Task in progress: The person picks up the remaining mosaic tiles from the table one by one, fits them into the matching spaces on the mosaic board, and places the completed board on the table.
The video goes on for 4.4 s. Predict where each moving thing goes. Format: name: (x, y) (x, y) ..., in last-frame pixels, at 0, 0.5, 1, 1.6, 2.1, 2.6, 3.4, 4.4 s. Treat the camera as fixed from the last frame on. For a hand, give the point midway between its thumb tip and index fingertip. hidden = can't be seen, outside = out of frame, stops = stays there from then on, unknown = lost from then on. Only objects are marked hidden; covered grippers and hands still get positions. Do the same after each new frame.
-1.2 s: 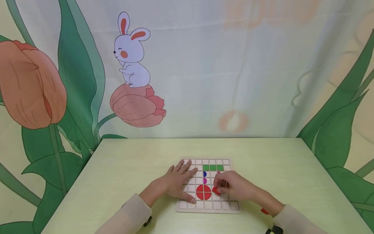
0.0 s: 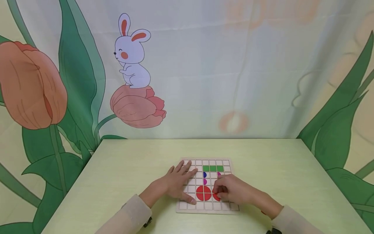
red quarter-circle tile: (266, 212) (266, 212) (266, 212) (264, 211) (256, 194) (250, 188) (253, 186) (255, 187)
right hand: (213, 189) (223, 182) (241, 183) (258, 200) (251, 189) (246, 183) stops

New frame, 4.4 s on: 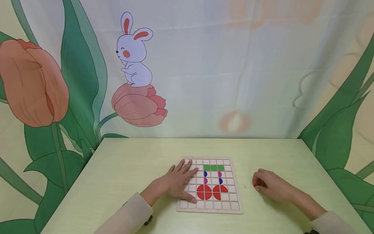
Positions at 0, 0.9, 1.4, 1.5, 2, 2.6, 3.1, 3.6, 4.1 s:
red quarter-circle tile: (256, 187) (246, 188) (226, 190) (225, 191) (226, 197) stops
right hand: (248, 181) (239, 178) (223, 182) (222, 183) (224, 190) (223, 190) (222, 188) stops

